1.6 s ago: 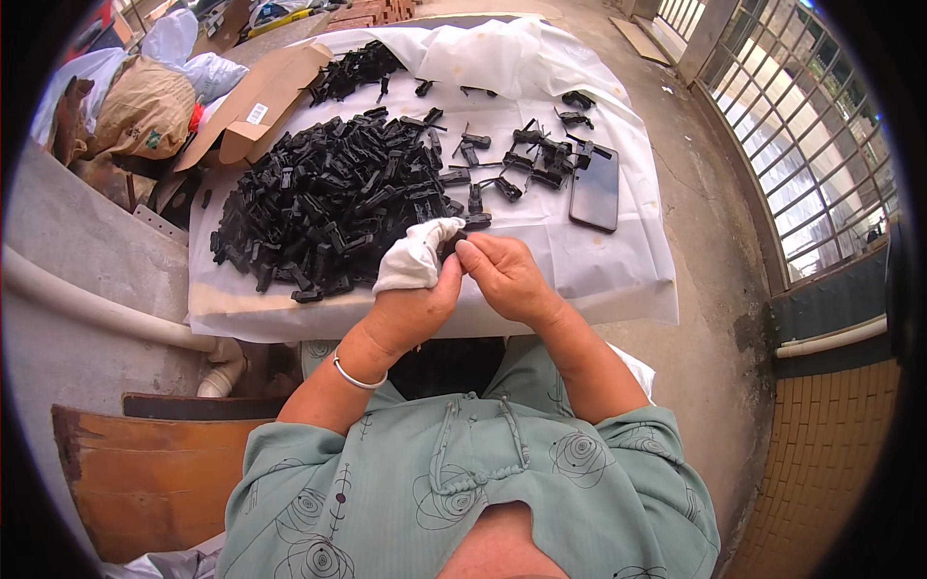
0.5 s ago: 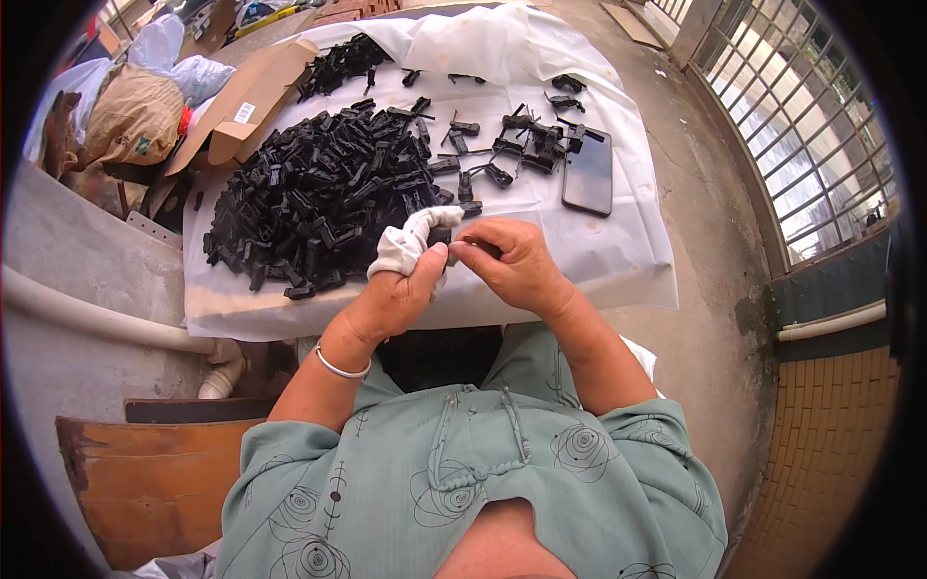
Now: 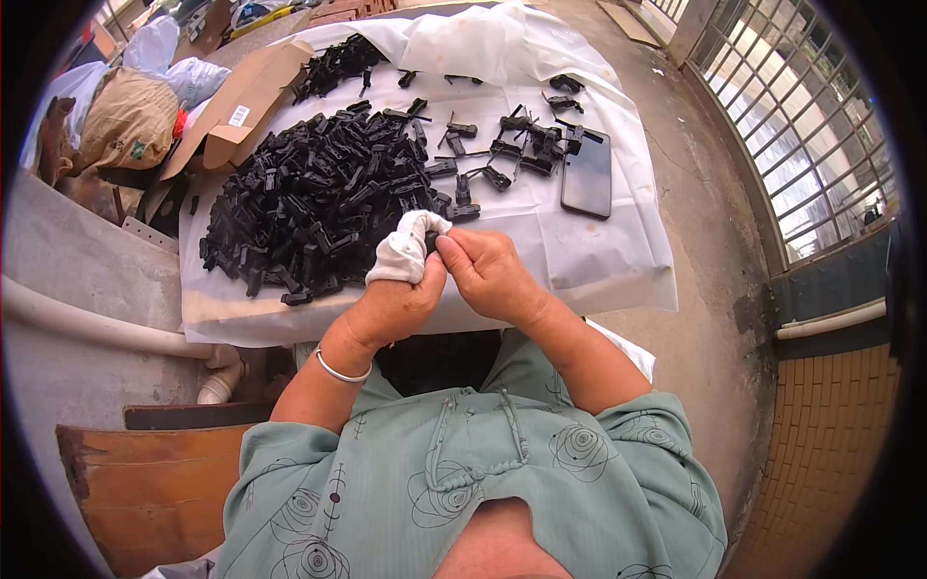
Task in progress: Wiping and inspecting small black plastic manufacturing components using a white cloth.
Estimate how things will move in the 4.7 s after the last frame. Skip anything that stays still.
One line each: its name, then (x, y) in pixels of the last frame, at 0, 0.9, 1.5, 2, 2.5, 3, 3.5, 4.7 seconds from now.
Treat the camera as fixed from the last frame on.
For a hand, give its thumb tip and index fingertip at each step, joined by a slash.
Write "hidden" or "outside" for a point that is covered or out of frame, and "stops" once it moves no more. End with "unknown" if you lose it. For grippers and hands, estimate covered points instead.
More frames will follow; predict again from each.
black plastic component: (462, 190) (479, 223) (475, 271) (442, 248) (457, 257) (450, 250) (446, 254) (439, 256)
left hand: (436, 256)/(446, 231) (434, 242)/(464, 212) (474, 276)/(471, 267) (444, 241)/(448, 227) (454, 268)/(460, 242) (451, 265)/(450, 239) (453, 268)/(455, 237) (445, 271)/(443, 245)
right hand: (439, 245)/(449, 259) (470, 229)/(477, 224) (471, 240)/(470, 249) (448, 284)/(448, 260) (462, 238)/(475, 238) (460, 255)/(472, 264) (462, 245)/(470, 264) (454, 261)/(459, 289)

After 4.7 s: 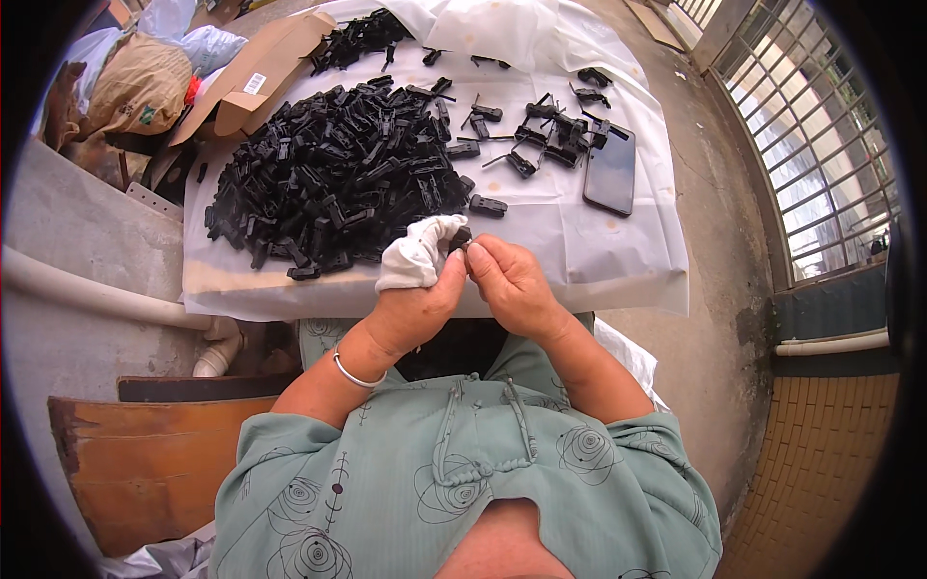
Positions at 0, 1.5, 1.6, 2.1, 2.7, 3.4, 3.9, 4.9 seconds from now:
black plastic component: (520, 164) (520, 164) (520, 164) (520, 164) (520, 164) (488, 237) (489, 238) (477, 238)
left hand: (460, 255)/(461, 228) (463, 257)/(476, 239) (464, 256)/(479, 237) (464, 249)/(478, 231) (464, 233)/(480, 201) (475, 240)/(500, 205) (482, 245)/(490, 224) (482, 255)/(483, 225)
right hand: (471, 245)/(474, 274) (472, 251)/(474, 263) (475, 249)/(473, 262) (479, 248)/(484, 263) (473, 237)/(476, 241) (490, 249)/(500, 228) (474, 290)/(484, 256) (486, 250)/(480, 263)

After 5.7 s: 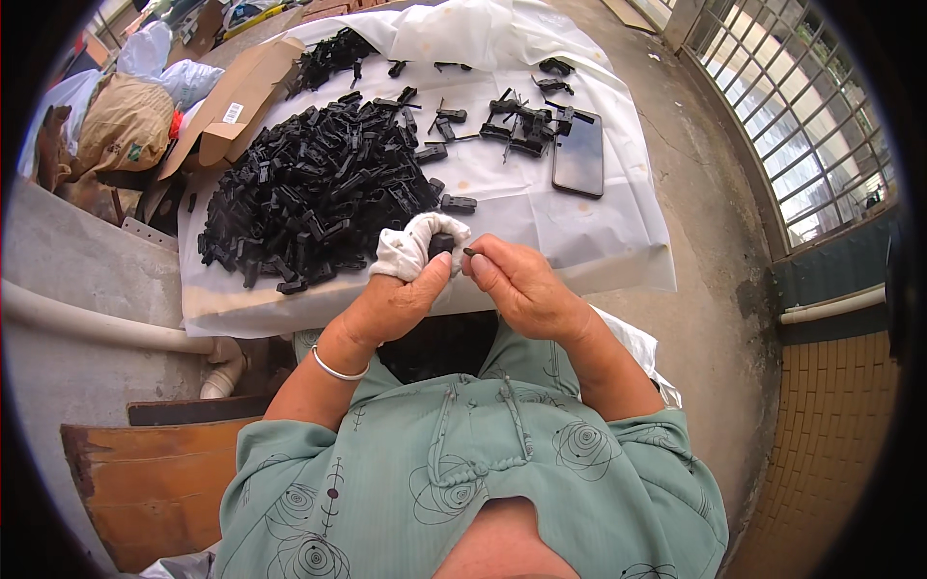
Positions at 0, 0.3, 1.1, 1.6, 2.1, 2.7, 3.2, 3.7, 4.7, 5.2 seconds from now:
black plastic component: hidden hidden hidden (500, 168) (521, 198) (457, 278) (446, 256) (447, 261) (440, 271) (440, 267)
left hand: (449, 258)/(464, 237) (455, 262)/(468, 242) (422, 224)/(431, 188) (371, 210)/(370, 173) (431, 250)/(437, 227) (453, 267)/(455, 241) (445, 274)/(447, 243) (445, 280)/(451, 250) (444, 287)/(458, 263) (440, 281)/(452, 260)
right hand: (467, 261)/(474, 262) (463, 259)/(472, 275) (482, 198)/(493, 211) (503, 180)/(514, 167) (514, 205)/(521, 183) (460, 298)/(448, 264) (463, 264)/(468, 274) (447, 263)/(448, 287) (460, 277)/(470, 286) (448, 274)/(460, 289)

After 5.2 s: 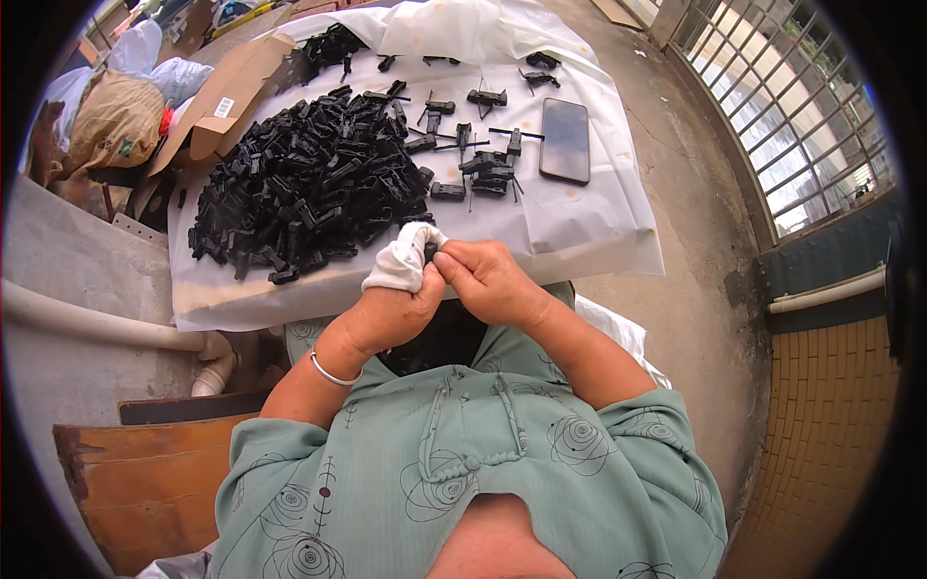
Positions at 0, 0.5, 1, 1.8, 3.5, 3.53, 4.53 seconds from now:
black plastic component: (430, 253) (417, 224) hidden hidden hidden hidden hidden
black plastic component: (490, 159) (473, 164) (441, 249) (443, 238) (432, 242) (433, 244) (427, 281)
left hand: (431, 267)/(442, 246) (379, 194)/(376, 166) (439, 236)/(447, 220) (445, 248)/(448, 222) (434, 260)/(446, 238) (433, 260)/(446, 240) (439, 297)/(448, 264)
right hand: (439, 259)/(450, 274) (486, 175)/(485, 155) (452, 260)/(444, 229) (450, 239)/(449, 255) (440, 251)/(453, 261) (439, 251)/(453, 263) (468, 213)/(484, 209)

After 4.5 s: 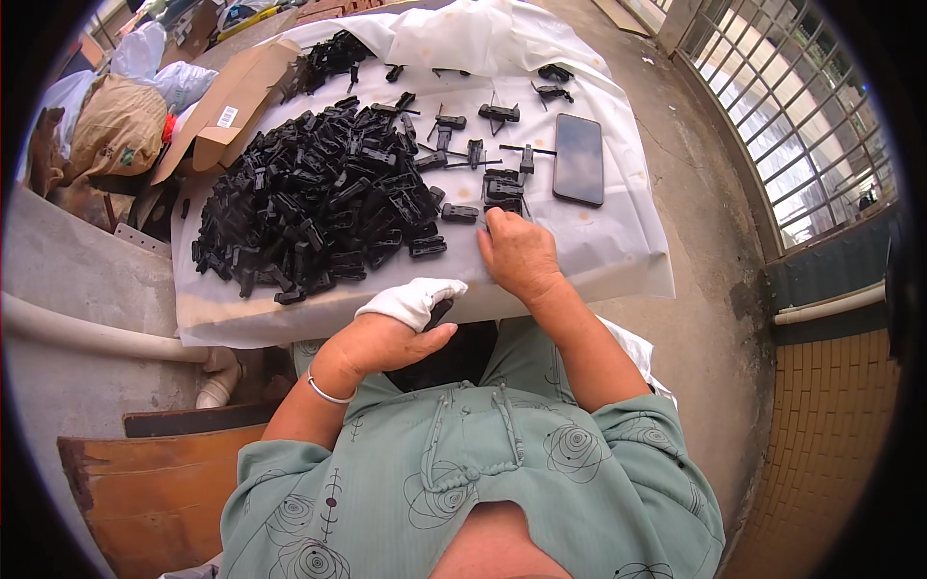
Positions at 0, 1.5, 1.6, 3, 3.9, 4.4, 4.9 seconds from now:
black plastic component: (459, 213) (462, 219) (463, 218) (466, 223) (476, 213) (481, 207) (469, 204)
left hand: (450, 322)/(459, 288) (423, 275)/(435, 244) (417, 263)/(427, 230) (423, 217)/(423, 205) (426, 227)/(428, 212) (426, 205)/(427, 182) (432, 217)/(435, 195)
right hand: (478, 232)/(495, 229) (467, 234)/(482, 224) (467, 235)/(482, 225) (464, 232)/(480, 224) (471, 223)/(485, 213) (474, 220)/(488, 209) (462, 221)/(474, 205)

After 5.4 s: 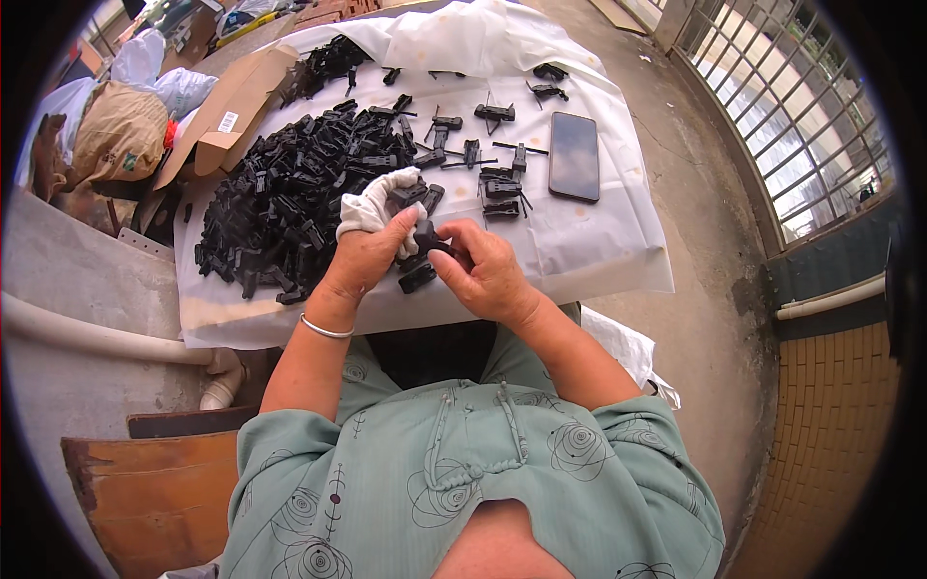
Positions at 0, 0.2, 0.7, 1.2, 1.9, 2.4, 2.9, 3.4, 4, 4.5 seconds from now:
black plastic component: (432, 240) (428, 253) (426, 236) (420, 227) (423, 234) (428, 238) (432, 241) (431, 245) (426, 237) (428, 220)
black plastic component: (408, 193) (405, 190) (397, 219) hidden hidden hidden hidden hidden (412, 242) (412, 237)
left hand: (418, 206)/(416, 176) (412, 198)/(412, 176) (404, 228)/(398, 191) (409, 233)/(412, 203) (409, 240)/(410, 204) (412, 244)/(413, 208) (425, 256)/(423, 213) (432, 253)/(425, 208) (412, 250)/(405, 205) (412, 245)/(405, 202)
right hand: (434, 255)/(443, 233) (425, 268)/(436, 251) (426, 255)/(437, 236) (426, 242)/(433, 223) (427, 256)/(440, 244) (431, 262)/(447, 250) (430, 262)/(450, 253) (435, 266)/(445, 246) (432, 264)/(441, 230) (444, 231)/(436, 230)

